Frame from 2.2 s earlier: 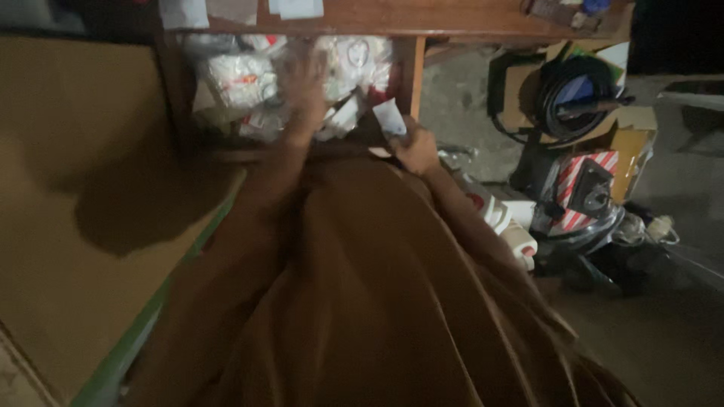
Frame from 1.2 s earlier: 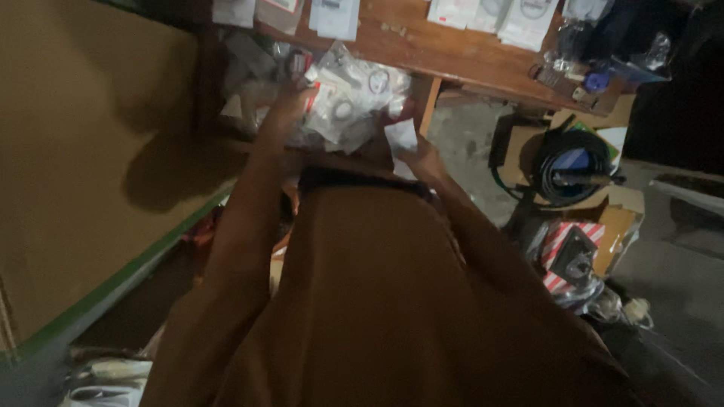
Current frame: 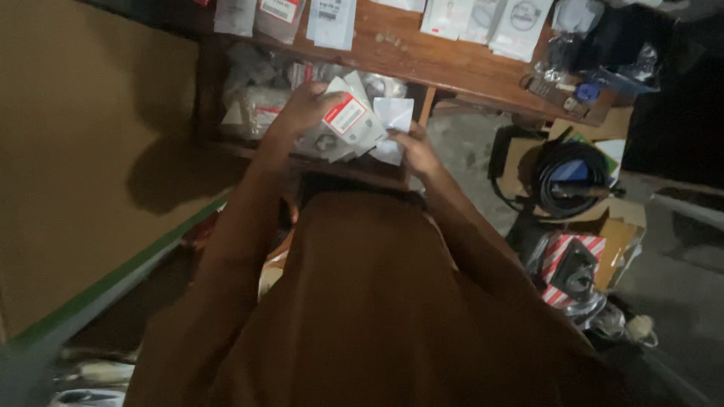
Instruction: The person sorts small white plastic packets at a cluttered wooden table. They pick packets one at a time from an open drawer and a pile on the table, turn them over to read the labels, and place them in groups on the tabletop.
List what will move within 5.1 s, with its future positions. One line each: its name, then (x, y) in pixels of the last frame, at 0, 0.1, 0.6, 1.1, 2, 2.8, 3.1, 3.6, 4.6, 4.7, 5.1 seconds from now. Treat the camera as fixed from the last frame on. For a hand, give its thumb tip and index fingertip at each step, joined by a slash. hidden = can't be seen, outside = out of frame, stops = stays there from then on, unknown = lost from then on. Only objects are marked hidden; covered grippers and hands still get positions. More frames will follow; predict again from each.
small white packet: (393, 122) (395, 121) (415, 108) (432, 98) (426, 150) (446, 128) (446, 135) (425, 146) hidden hidden hidden
bunch of clear packets with red labels: (351, 115) (351, 117) (372, 109) (369, 75) (407, 66) (260, 111) (267, 110) stops
long clear packet with red label: (350, 119) (350, 119) (371, 118) (395, 90) hidden (414, 129) (420, 138) (405, 147) (385, 118) stops
clear packet with black ring: hidden hidden hidden hidden hidden hidden hidden hidden (278, 93) (264, 98) (259, 114)
left hand: (343, 97)/(342, 103) (346, 99)/(344, 99) (373, 98)/(368, 84) (356, 85)/(359, 87) (382, 76)/(379, 64) (281, 116)/(268, 95) (332, 133)/(331, 125) (348, 123)/(344, 120) (272, 87)/(274, 87) (258, 95)/(256, 93) (255, 125)/(249, 120)
right hand: (390, 136)/(384, 119) (392, 134)/(386, 120) (392, 126)/(390, 116) (401, 101)/(404, 82) (405, 129)/(408, 117) (426, 139)/(420, 132) (428, 148)/(425, 143) (411, 155)/(414, 152) (386, 124)/(393, 93) (367, 131)/(364, 106) (331, 157)/(334, 150)

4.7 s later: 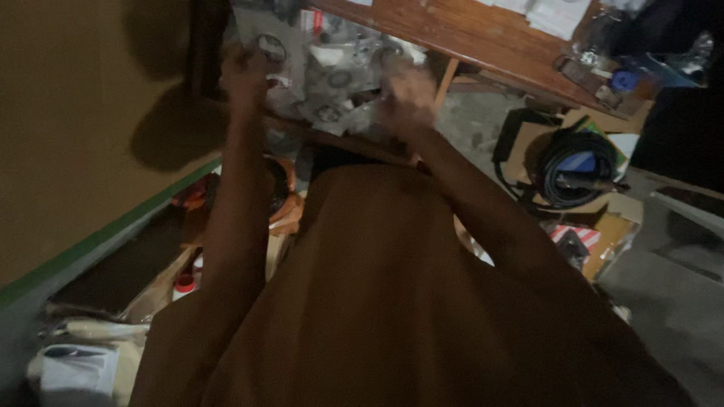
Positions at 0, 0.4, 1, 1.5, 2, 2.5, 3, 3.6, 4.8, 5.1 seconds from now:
clear packet with black ring: (269, 47) (261, 66) (386, 25) (382, 5) outside (533, 47) (490, 22) outside (409, 37) (411, 3)
clear ring packet with pale label: hidden hidden (455, 55) (493, 72) (521, 64) (534, 41) outside outside (413, 35) (415, 2)
left hand: (263, 43)/(260, 41) (258, 77)/(251, 72) (368, 43)/(363, 18) (362, 24)/(366, 5) (425, 38)/outside (418, 71)/outside (413, 20)/(417, 5) (405, 8)/outside (384, 38)/(384, 41) (381, 24)/(377, 22)
right hand: (380, 96)/(380, 67) (338, 121)/(342, 113) (505, 43)/(493, 33) (539, 37)/(544, 31) (542, 23)/(537, 14) (525, 8)/(524, 4) outside outside (421, 43)/(421, 44) (423, 13)/outside

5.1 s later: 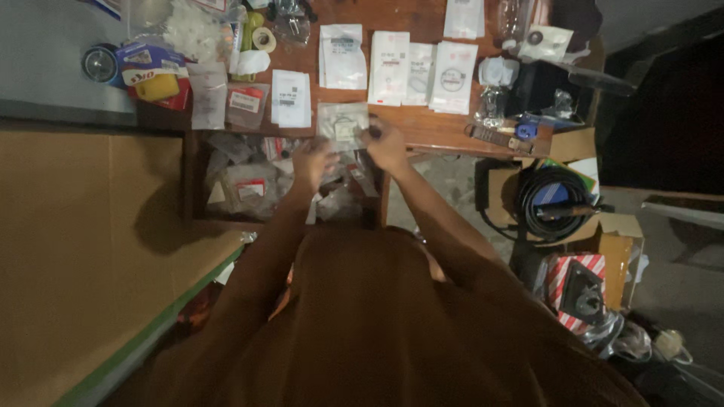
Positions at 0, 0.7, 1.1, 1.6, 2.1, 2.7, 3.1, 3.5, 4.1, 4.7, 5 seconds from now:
clear packet with black ring: (343, 127) (351, 117) (351, 117) (351, 117) (351, 117) (351, 117) (351, 117) (351, 117) (351, 117) (338, 112) (372, 126)
clear ring packet with pale label: (345, 125) (353, 117) (353, 117) (353, 117) (353, 117) (353, 117) (353, 117) (353, 117) (353, 117) (339, 112) (373, 126)
stack of wide white packets with dark print: (343, 57) (343, 57) (343, 57) (343, 57) (343, 57) (349, 58) (340, 58) (345, 39) (348, 31) stops
long white packet with red print: (389, 68) (389, 68) (389, 68) (402, 20) (400, 6) (392, 17) stops
white packet with oval ring: (420, 74) (420, 74) (420, 74) (435, 40) (435, 11) (426, 17) stops
white packet with round ring: (454, 78) (454, 78) (454, 78) (454, 78) (454, 78) (454, 78) (460, 79) (459, 72) (461, 63) stops
small white barcode packet stack: (291, 98) (291, 98) (291, 98) (291, 98) (291, 98) (291, 98) (291, 98) (291, 98) (294, 104) (297, 108) (288, 118)
left hand: (331, 139)/(329, 137) (332, 140)/(319, 134) (351, 125)/(336, 106) (386, 78)/(396, 43) (384, 47)/(395, 24) (349, 86)/(320, 40) (345, 90)/(325, 37) (356, 74)/(330, 21) (333, 70)/(317, 14) (300, 91)/(309, 62) (291, 106)/(295, 79)
right hand: (357, 127)/(360, 116) (373, 113)/(382, 91) (385, 102)/(397, 81) (393, 86)/(410, 68) (396, 47)/(415, 26) (436, 127)/(430, 117) (452, 121)/(449, 116) (455, 111)/(451, 105) (449, 114)/(447, 111) (333, 155)/(316, 111) (362, 151)/(356, 134)

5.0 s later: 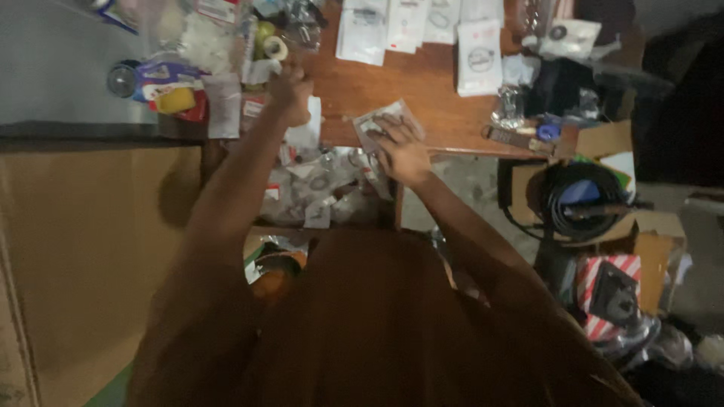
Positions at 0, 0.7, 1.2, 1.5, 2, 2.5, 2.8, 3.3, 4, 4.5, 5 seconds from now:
clear packet with black ring: (386, 128) (464, 130) (462, 136) (464, 135) (452, 135) (444, 134) (449, 133) stops
clear ring packet with pale label: (387, 128) (465, 130) (464, 137) (465, 135) (453, 135) (445, 134) (450, 133) (451, 132) stops
small white barcode packet stack: (303, 122) (418, 106) (441, 85) (438, 78) stops
small clear packet with red label: (252, 111) (252, 111) (252, 111) (252, 111) (252, 111) (269, 115) (307, 122) stops
left hand: (306, 108)/(310, 82) (414, 78)/(428, 73) (446, 67)/(452, 45) (430, 116)/(427, 85) (384, 120)/(370, 97) (291, 150)/(272, 129) (334, 152)/(318, 129) (340, 138)/(323, 112) (218, 127)/(230, 128) (220, 119)/(224, 124) (213, 124)/(219, 127)
right hand: (377, 152)/(371, 135) (451, 158)/(447, 143) (450, 167)/(447, 152) (455, 166)/(451, 156) (455, 161)/(453, 155) (448, 158)/(443, 150) (451, 157)/(449, 151) (451, 158)/(448, 150) (468, 160)/(488, 159) (463, 153)/(457, 151) (462, 153)/(464, 148)

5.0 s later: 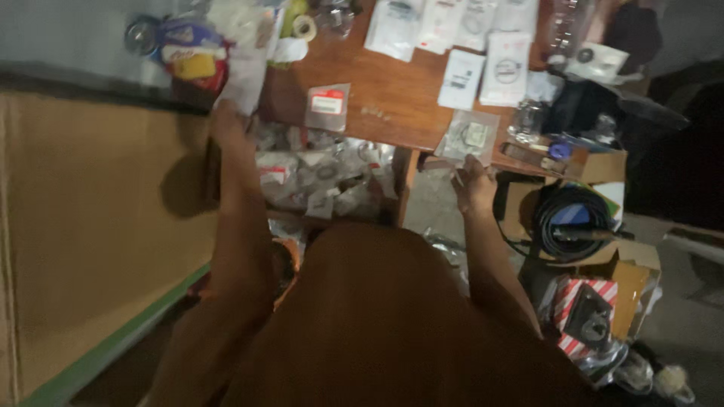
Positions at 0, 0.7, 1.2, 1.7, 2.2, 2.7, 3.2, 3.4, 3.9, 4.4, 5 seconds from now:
clear packet with black ring: (468, 138) (472, 142) (474, 145) (481, 140) (487, 141) (490, 139) (491, 140) (493, 138) (499, 135) stops
clear ring packet with pale label: (471, 137) (474, 141) (476, 144) (483, 139) (489, 141) (491, 137) (493, 139) (494, 136) (499, 134) stops
white barcode packet: (243, 81) (280, 96) (281, 86) (315, 84) (419, 96) (421, 95) (426, 91) (426, 92) (412, 100) (400, 106) (430, 115)
white barcode packet: hidden hidden hidden hidden hidden hidden hidden hidden hidden (421, 112) (472, 116)
left hand: (229, 93)/(234, 97) (263, 110)/(261, 104) (270, 93)/(240, 70) (311, 83)/(308, 71) (420, 78)/(420, 63) (410, 135)/(408, 104) (412, 127)/(411, 101) (411, 110)/(410, 104) (404, 101)/(403, 96) (379, 89)/(394, 87) (404, 97)/(435, 95)
right hand: (473, 159)/(475, 154) (473, 163)/(478, 162) (475, 167)/(477, 164) (479, 162)/(480, 160) (479, 161)/(481, 159) (478, 164)/(477, 163) (477, 169)/(478, 170) (477, 167)/(478, 167) (472, 169)/(467, 166) (434, 157)/(436, 157) (468, 118)/(472, 111)

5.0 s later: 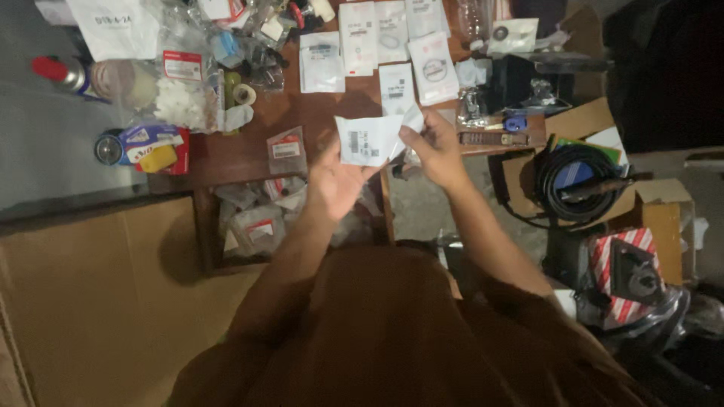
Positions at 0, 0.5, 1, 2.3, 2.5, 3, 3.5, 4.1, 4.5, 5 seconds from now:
white barcode packet: (366, 140) (369, 154) (399, 162) (358, 162) (362, 162) (360, 186) (361, 181) (345, 170) (341, 176) (336, 177)
white barcode packet: (403, 129) (395, 139) (407, 164) (393, 152) (395, 146) (368, 153) (373, 169) (375, 167) (366, 160) (362, 167)
left hand: (334, 134)/(361, 122) (356, 157)/(363, 151) (369, 169)/(362, 137) (352, 149)/(356, 135) (356, 152)/(358, 139) (354, 167)/(354, 163) (364, 170)/(362, 166) (338, 157)/(341, 150) (326, 157)/(335, 150) (333, 154)/(340, 148)
right hand: (401, 131)/(403, 124) (397, 122)/(391, 113) (391, 138)/(386, 137) (399, 140)/(399, 140) (405, 138)/(404, 135) (388, 136)/(387, 132) (382, 181)/(372, 159) (386, 162)/(383, 159) (372, 173)/(370, 174) (370, 175)/(365, 175)

